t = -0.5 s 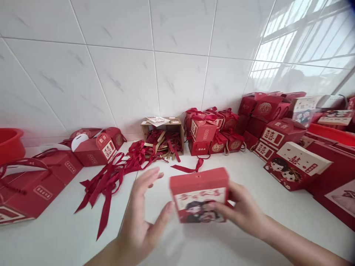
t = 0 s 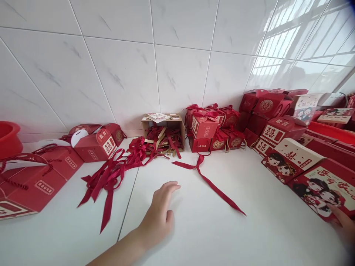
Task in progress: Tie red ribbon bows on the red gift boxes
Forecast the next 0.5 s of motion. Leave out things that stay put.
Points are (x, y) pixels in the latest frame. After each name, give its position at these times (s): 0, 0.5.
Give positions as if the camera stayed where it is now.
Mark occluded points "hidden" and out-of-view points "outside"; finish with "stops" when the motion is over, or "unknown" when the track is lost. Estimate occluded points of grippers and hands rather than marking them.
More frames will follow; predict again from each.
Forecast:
red gift box with cartoon wedding couple: (254, 190) (300, 190)

